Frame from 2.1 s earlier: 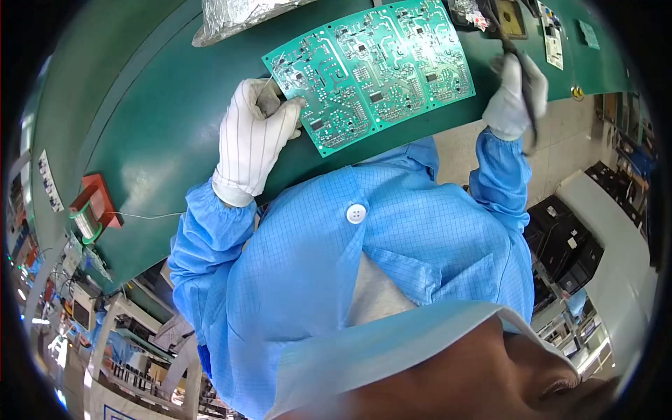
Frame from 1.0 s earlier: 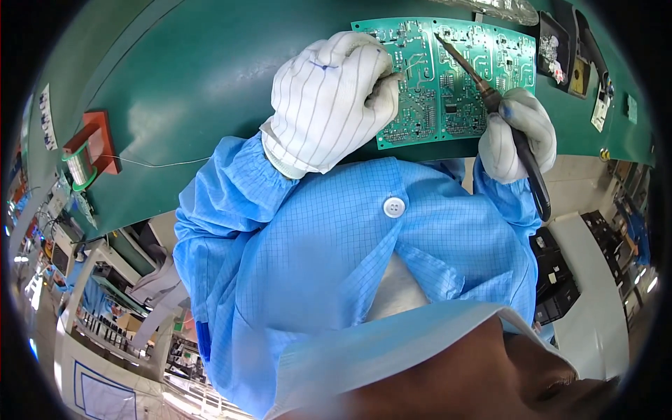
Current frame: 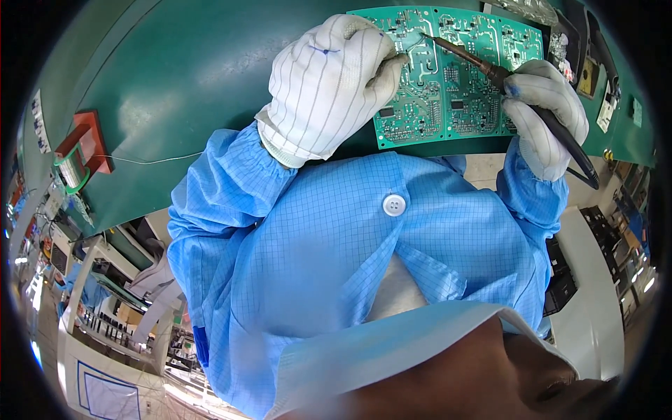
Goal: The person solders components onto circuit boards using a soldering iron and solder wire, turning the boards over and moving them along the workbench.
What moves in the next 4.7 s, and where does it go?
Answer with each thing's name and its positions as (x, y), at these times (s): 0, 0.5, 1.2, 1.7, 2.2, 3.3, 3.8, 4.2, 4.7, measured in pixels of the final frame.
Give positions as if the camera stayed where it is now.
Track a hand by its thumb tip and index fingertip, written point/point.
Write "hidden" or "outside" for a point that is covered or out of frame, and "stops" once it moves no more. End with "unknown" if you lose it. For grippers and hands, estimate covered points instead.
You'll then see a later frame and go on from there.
large green three-section circuit board panel: (454, 73) (454, 73) (454, 73) (454, 73) (458, 72) (448, 69) (443, 61) stops
black-handled soldering iron: (506, 81) (509, 82) (532, 96) (587, 115) (541, 91) (544, 85) (546, 64) (545, 63) (546, 52)
thin silver solder wire: (192, 155) (191, 159) (186, 162) (170, 181) (168, 178) (170, 181) (170, 182) (173, 181) (187, 175)
left hand: (387, 62)/(379, 52) (382, 62)/(376, 55) (372, 55)/(364, 51) (329, 61)/(320, 50) (329, 68)/(320, 57) (327, 97)/(327, 90) (326, 94)/(322, 89) (330, 91)/(325, 87) (363, 108)/(362, 100)
right hand: (499, 107)/(510, 90) (502, 119)/(510, 101) (524, 118)/(532, 102) (589, 132)/(592, 127) (541, 103)/(554, 96) (546, 97)/(557, 90) (536, 72)/(543, 72) (541, 70)/(552, 69) (549, 69)/(558, 65)

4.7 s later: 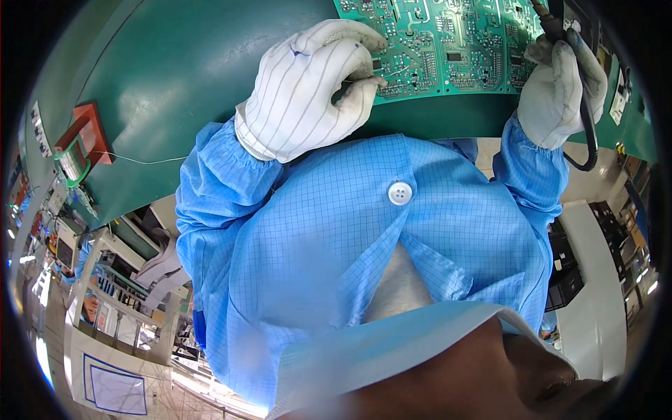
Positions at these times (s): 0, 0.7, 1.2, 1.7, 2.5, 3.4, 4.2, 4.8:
black-handled soldering iron: (553, 29) (477, 137) (475, 135) (587, 97) (545, 98) (508, 87) (501, 73) (508, 99)
thin silver solder wire: (178, 159) (193, 150) (196, 152) (194, 159) (194, 177) (201, 161) stops
left hand: (361, 84)/(359, 75) (387, 89)/(389, 70) (376, 73)/(376, 73) (369, 88)/(371, 82) (350, 106)/(347, 107) (380, 96)/(370, 92) stops
right hand: (558, 47)/(566, 43) (475, 144)/(489, 139) (474, 141)/(485, 140) (582, 98)/(592, 101) (547, 108)/(561, 103) (525, 121)/(517, 91) (503, 104)/(512, 78) (525, 142)/(519, 118)

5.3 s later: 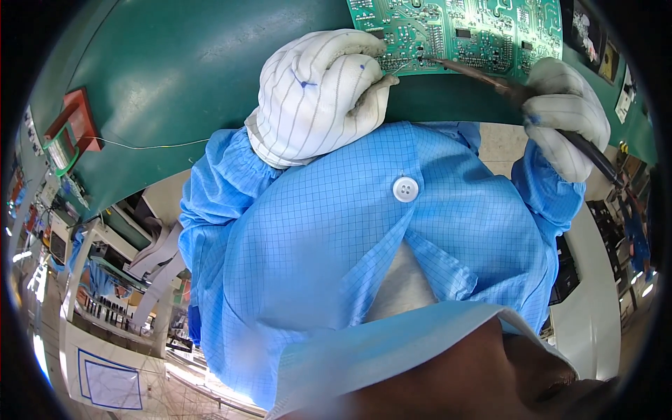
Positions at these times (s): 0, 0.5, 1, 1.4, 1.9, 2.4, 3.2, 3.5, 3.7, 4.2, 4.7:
black-handled soldering iron: (527, 99) (604, 101) (453, 127) (447, 130) (459, 124) (586, 123) (447, 127) (443, 124) (443, 126) (542, 137) hidden
thin silver solder wire: (191, 143) (177, 156) (179, 156) (181, 156) (177, 154) (185, 159) (195, 140) (197, 138) (194, 140) (184, 151) (145, 156)
left hand: (374, 77)/(369, 73) (344, 78)/(341, 78) (361, 66)/(352, 64) (361, 69)/(352, 68) (361, 59)/(352, 62) (381, 77)/(377, 83) (366, 60)/(360, 59) (372, 66)/(362, 57) (366, 62)/(360, 57) (379, 66)/(372, 66) outside
right hand: (532, 139)/(534, 114) (598, 111)/(603, 106) (451, 143)/(463, 133) (446, 144)/(452, 134) (457, 141)/(465, 125) (568, 113)/(582, 116) (458, 130)/(469, 125) (454, 133)/(465, 121) (454, 134)/(465, 125) (540, 129)/(552, 125) unknown

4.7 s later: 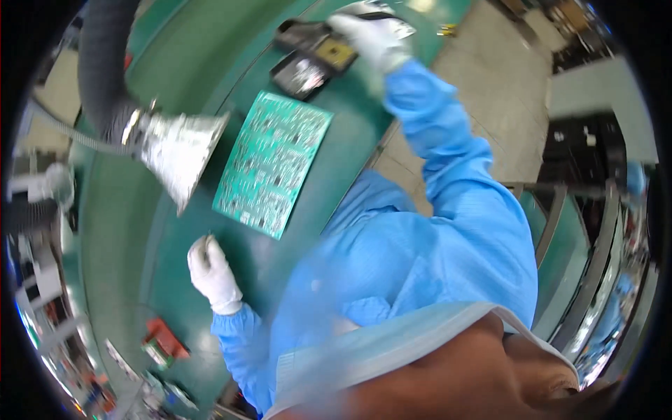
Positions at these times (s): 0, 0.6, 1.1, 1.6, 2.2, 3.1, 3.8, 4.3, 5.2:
large green three-section circuit board panel: (273, 163) (271, 151) (268, 142) (262, 143) (264, 139) (285, 156) (309, 199) (313, 198) (298, 202)
black-handled soldering iron: (341, 21) (400, 54) stops
thin silver solder wire: (213, 339) (202, 352) (209, 351) (203, 355) (203, 355) (202, 381) (191, 392) (188, 378) (220, 394)
small green circuit board with red arrow sticker: hidden (155, 381) (155, 381) (155, 381) (155, 381) hidden (148, 412) (144, 411) (136, 408)
left hand: (210, 242)/(207, 238) (178, 212)/(173, 213) (184, 220)/(176, 225) (171, 254)/(167, 253) (164, 283)/(164, 283) (193, 394)/(198, 393) (130, 255)/(117, 258) (135, 290)/(123, 294) (170, 419)/(161, 415)
right hand: (332, 23)/(333, 22) (320, 101)/(319, 95) (319, 89)/(327, 92) (312, 97)/(319, 96) (322, 94)/(328, 90) (359, 127)/(358, 117) (385, 181)/(388, 174) (388, 180)/(391, 173) (362, 219)/(362, 182)

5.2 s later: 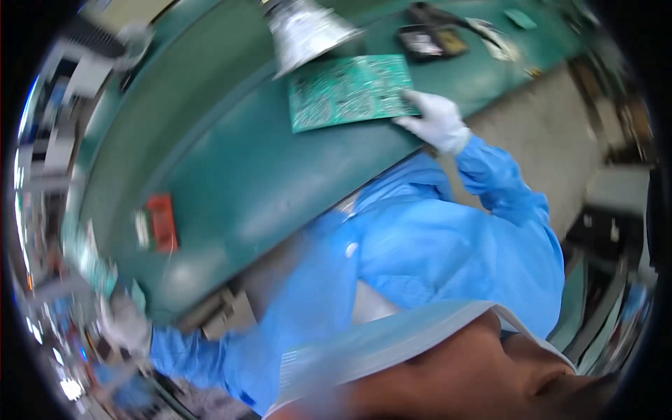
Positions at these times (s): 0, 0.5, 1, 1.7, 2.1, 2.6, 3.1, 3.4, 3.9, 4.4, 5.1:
large green three-section circuit board panel: (352, 91) (333, 84) (355, 102) stops
black-handled soldering iron: (446, 18) (446, 18) (446, 18) (446, 18) (446, 18) (446, 18) (446, 18) (442, 32) (441, 72) (422, 90) (381, 115)
thin silver solder wire: (190, 259) (223, 253) (237, 241) (191, 278) (179, 254) (176, 277) (207, 203) (209, 216) (215, 204) (216, 206) (214, 221)
small green circuit board with red arrow sticker: (90, 262) (330, 148) (339, 135) (164, 286) (147, 272) (135, 261) stops
small green circuit board: (138, 295) (138, 295) (138, 295) (141, 304) (143, 309) (124, 315) (323, 124) (350, 117) (345, 116) (349, 119) (343, 168)
left hand: (118, 286)/(111, 280) (291, 177)/(276, 178) (310, 156)/(291, 163) (162, 296)/(156, 297) (144, 276)/(143, 278) (144, 300)/(140, 306) (281, 154)/(274, 149) (307, 126)/(304, 131) (294, 121)/(293, 132) (300, 121)/(297, 133) (321, 155)/(309, 159)
right hand: (398, 121)/(404, 93) (398, 109)/(402, 87) (374, 148)/(363, 131) (371, 129)/(364, 117) (362, 132)/(355, 123) (373, 128)/(364, 117) (464, 41)/(463, 38) (455, 33)/(456, 34) (444, 76)/(451, 70) (455, 94)/(461, 86) (414, 118)/(412, 112)

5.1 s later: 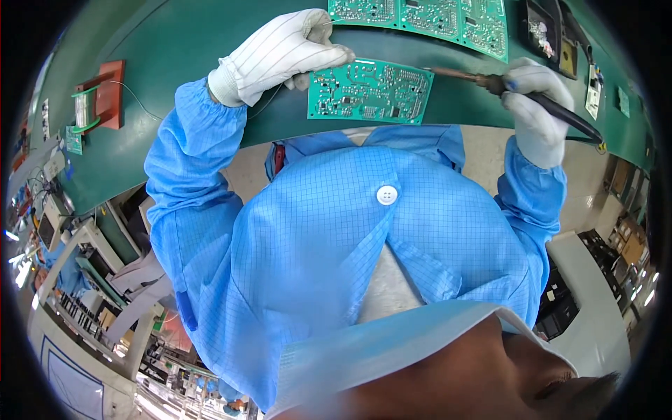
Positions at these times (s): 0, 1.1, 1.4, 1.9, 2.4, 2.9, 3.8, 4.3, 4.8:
large green three-section circuit board panel: (425, 15) (425, 15) (425, 15) (425, 15) (425, 15) (425, 15) (425, 15) (417, 23) (397, 18)
black-handled soldering iron: (502, 86) (469, 62) (461, 58) (457, 57) (563, 74) (606, 77) hidden hidden hidden
thin silver solder wire: (152, 115) (210, 127) (210, 126) (211, 128) (199, 124) (143, 133) (144, 120) (152, 139) (142, 153)
small green circuit board: (370, 91) (385, 83) (385, 83) (385, 83) (385, 84) (326, 105) hidden hidden hidden
left hand: (346, 59)/(324, 54) (376, 82)/(372, 77) (377, 83)/(372, 78) (379, 88)/(371, 79) (371, 104)/(348, 86) (282, 146)/(246, 107) outside (343, 32)/(330, 15) (301, 53)/(287, 45)
right hand: (510, 104)/(511, 94) (483, 93)/(482, 81) (482, 91)/(479, 75) (487, 86)/(484, 70) (550, 85)/(551, 73) (606, 77)/(601, 74) (501, 91)/(514, 73) (533, 132)/(538, 130) (544, 42)/(548, 26)

